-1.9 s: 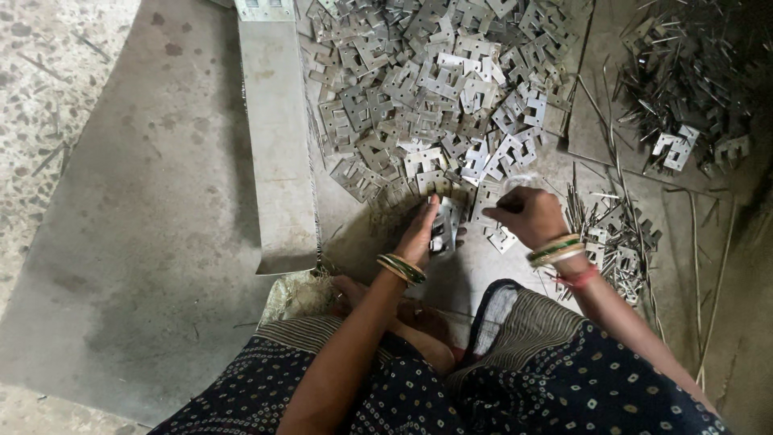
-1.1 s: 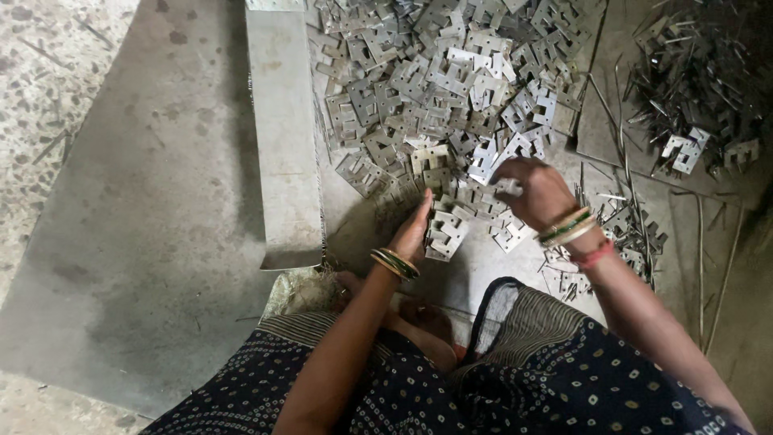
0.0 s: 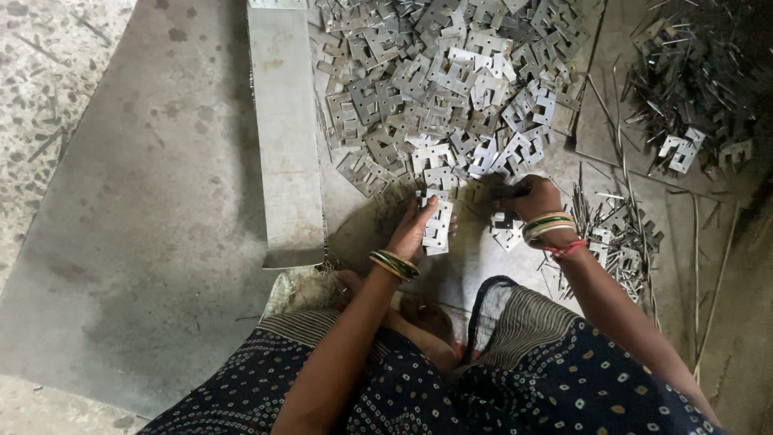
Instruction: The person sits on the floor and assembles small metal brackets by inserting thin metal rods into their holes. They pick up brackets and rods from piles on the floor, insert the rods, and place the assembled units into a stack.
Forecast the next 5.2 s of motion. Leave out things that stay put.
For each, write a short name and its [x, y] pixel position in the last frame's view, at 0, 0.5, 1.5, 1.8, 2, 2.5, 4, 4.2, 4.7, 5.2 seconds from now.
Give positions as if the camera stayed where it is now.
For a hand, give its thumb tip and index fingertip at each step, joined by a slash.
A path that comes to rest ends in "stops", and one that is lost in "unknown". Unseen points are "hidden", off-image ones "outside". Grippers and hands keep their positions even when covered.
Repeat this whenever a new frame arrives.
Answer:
stack of E-shaped metal plates: [437, 225] [437, 222] [436, 222] [439, 222] [434, 222] [431, 219] [422, 222] [418, 228] [418, 218] [419, 221]
E-shaped metal plate: [507, 232] [520, 224] [525, 227] [504, 218] [434, 222] hidden hidden hidden hidden hidden
left hand: [432, 200]/[439, 195] [419, 188]/[452, 204] [422, 188]/[450, 199] [423, 190]/[447, 202] [413, 187]/[444, 198] [410, 188]/[442, 202] [411, 194]/[427, 208] [404, 198]/[425, 208] [408, 195]/[421, 202] [406, 195]/[422, 200]
right hand: [496, 202]/[511, 195] [514, 224]/[543, 215] [518, 227]/[546, 206] [512, 219]/[520, 201] [497, 217]/[526, 200] [517, 211]/[527, 208] [479, 191]/[479, 182] [474, 138]/[469, 112] [488, 169]/[483, 166] [501, 145]/[518, 135]

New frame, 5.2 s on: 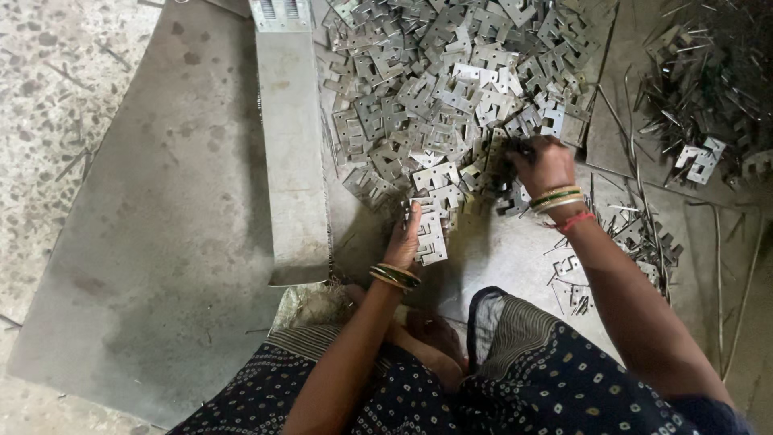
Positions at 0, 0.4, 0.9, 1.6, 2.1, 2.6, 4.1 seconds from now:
stack of E-shaped metal plates: [428, 232] [427, 238] [430, 226] [428, 234] [436, 237] [445, 241] [434, 235]
left hand: [415, 206]/[431, 210] [413, 205]/[433, 210] [408, 201]/[435, 210] [415, 205]/[436, 212] [426, 206]/[439, 209] [446, 234]/[448, 223] [414, 200]/[420, 197]
right hand: [511, 154]/[528, 145] [501, 123]/[530, 130] [499, 223]/[495, 217] [535, 180]/[554, 178] [513, 201]/[513, 194] [506, 156]/[533, 164] [498, 181]/[518, 168]

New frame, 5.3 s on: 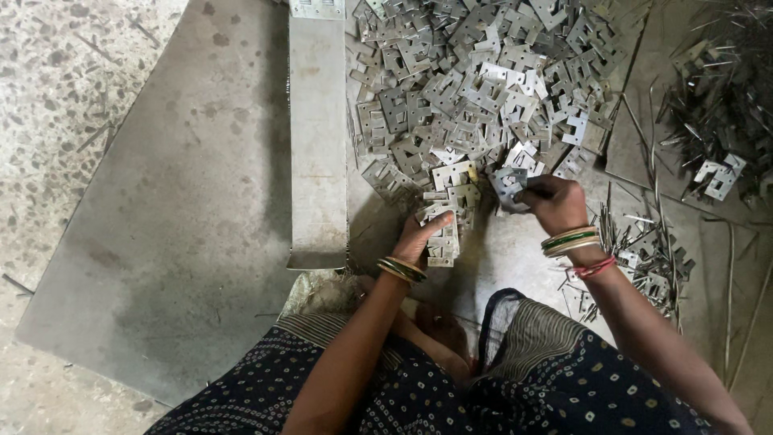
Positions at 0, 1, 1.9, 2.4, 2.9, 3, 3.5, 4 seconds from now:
E-shaped metal plate: [510, 187] [490, 228] hidden hidden hidden hidden hidden hidden
E-shaped metal plate: hidden hidden [556, 203] [486, 217] [448, 230] hidden hidden hidden
left hand: [447, 218]/[447, 204] [455, 225]/[462, 216] [449, 214]/[436, 203] [423, 197]/[442, 196] [432, 208]/[439, 200] [441, 216]/[448, 209] [442, 216]/[452, 211] [438, 212]/[444, 214]
right hand: [522, 194]/[521, 184] [505, 230]/[499, 222] [572, 207]/[570, 203] [507, 222]/[503, 213] [522, 182]/[527, 152] [521, 183]/[523, 153] [519, 192]/[535, 179] [494, 218]/[501, 211]

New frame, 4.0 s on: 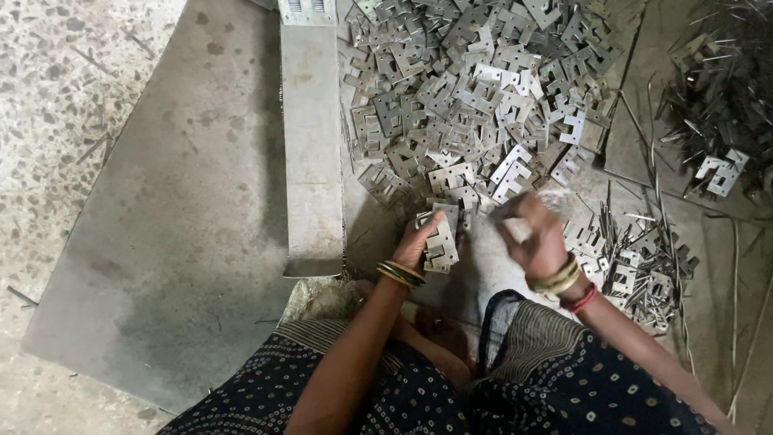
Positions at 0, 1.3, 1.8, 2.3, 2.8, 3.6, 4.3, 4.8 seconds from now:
stack of E-shaped metal plates: [440, 238] [432, 236] [428, 240] [434, 237] [431, 235] [427, 229] [419, 232] [425, 226]
left hand: [438, 214]/[444, 215] [429, 215]/[437, 212] [427, 223]/[439, 215] [439, 224]/[446, 217] [433, 224]/[445, 220] [421, 211]/[431, 206] [409, 204]/[427, 205] [415, 210]/[423, 209]
right hand: [494, 219]/[500, 212] [521, 181]/[523, 178] [547, 163]/[573, 168] [551, 202]/[551, 195] [530, 206]/[528, 186] [503, 226]/[496, 212] [503, 243]/[494, 194] [480, 213]/[468, 192]

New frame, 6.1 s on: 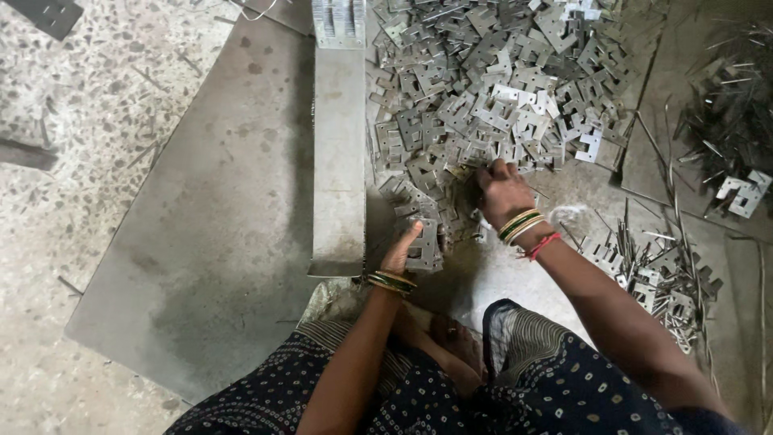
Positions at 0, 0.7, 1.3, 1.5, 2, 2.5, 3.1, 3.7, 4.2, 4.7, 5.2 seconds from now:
stack of E-shaped metal plates: [423, 244] [423, 233] [418, 234] [421, 234] [421, 242] [429, 236] [434, 239] [432, 246] [439, 241] [432, 245] [438, 246]
E-shaped metal plate: [481, 181] [453, 220] [418, 234] hidden hidden hidden hidden hidden hidden hidden hidden
E-shaped metal plate: hidden hidden hidden hidden [483, 211] [479, 205] [435, 235] hidden hidden hidden hidden
left hand: [419, 222]/[430, 224] [412, 219]/[421, 211] [404, 214]/[418, 211] [409, 217]/[420, 208] [416, 220]/[428, 218] [422, 221]/[430, 210] [434, 223]/[434, 210] [429, 222]/[445, 225] [430, 221]/[433, 210] [427, 222]/[437, 219] [431, 224]/[443, 220]
right hand: [489, 199]/[480, 179] [464, 218]/[475, 205] [489, 247]/[476, 217] [496, 229]/[493, 217] [481, 228]/[477, 205] [488, 208]/[495, 202] [521, 227]/[527, 224] [481, 234]/[490, 212] [494, 224]/[494, 208] [519, 230]/[521, 206] [511, 212]/[515, 209]

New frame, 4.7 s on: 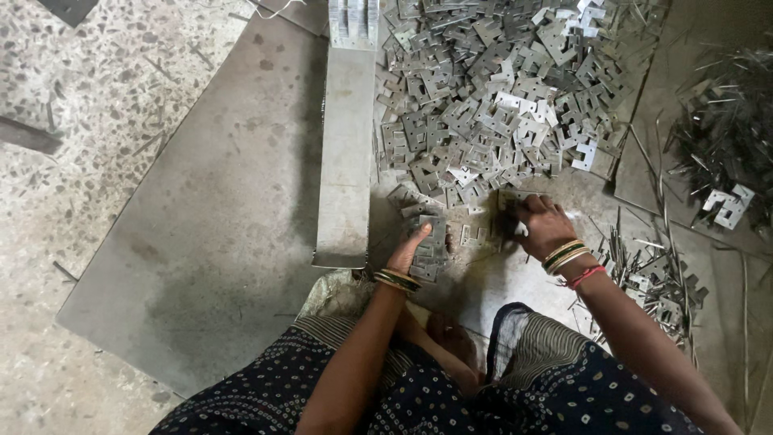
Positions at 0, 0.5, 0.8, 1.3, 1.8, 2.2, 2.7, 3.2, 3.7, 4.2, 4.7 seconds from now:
stack of E-shaped metal plates: [429, 249] [435, 250] [433, 248] [434, 242] [433, 241] [429, 238] [422, 242] [426, 239] [441, 231] [390, 171] [385, 191]
E-shaped metal plate: [519, 201] [519, 201] [515, 199] [438, 230] hidden hidden hidden hidden hidden hidden hidden
E-shaped metal plate: [479, 236] [479, 236] [479, 236] [479, 236] [479, 238] [431, 232] hidden hidden hidden hidden hidden
left hand: [425, 225]/[434, 224] [429, 228]/[440, 224] [428, 229]/[435, 223] [427, 227]/[433, 220] [427, 227]/[441, 224] [423, 221]/[431, 217] [414, 222]/[433, 223] [419, 221]/[439, 225] [434, 214]/[443, 205] [410, 176]/[374, 131] [394, 214]/[382, 156]
right hand: [514, 237]/[516, 213] [508, 217]/[512, 215] [520, 215]/[510, 193] [544, 230]/[553, 219] [485, 239]/[485, 221] [492, 236]/[486, 223] [446, 249]/[447, 231] [582, 227]/[599, 227] [467, 245]/[453, 236] [413, 196]/[444, 144] [388, 216]/[402, 151]

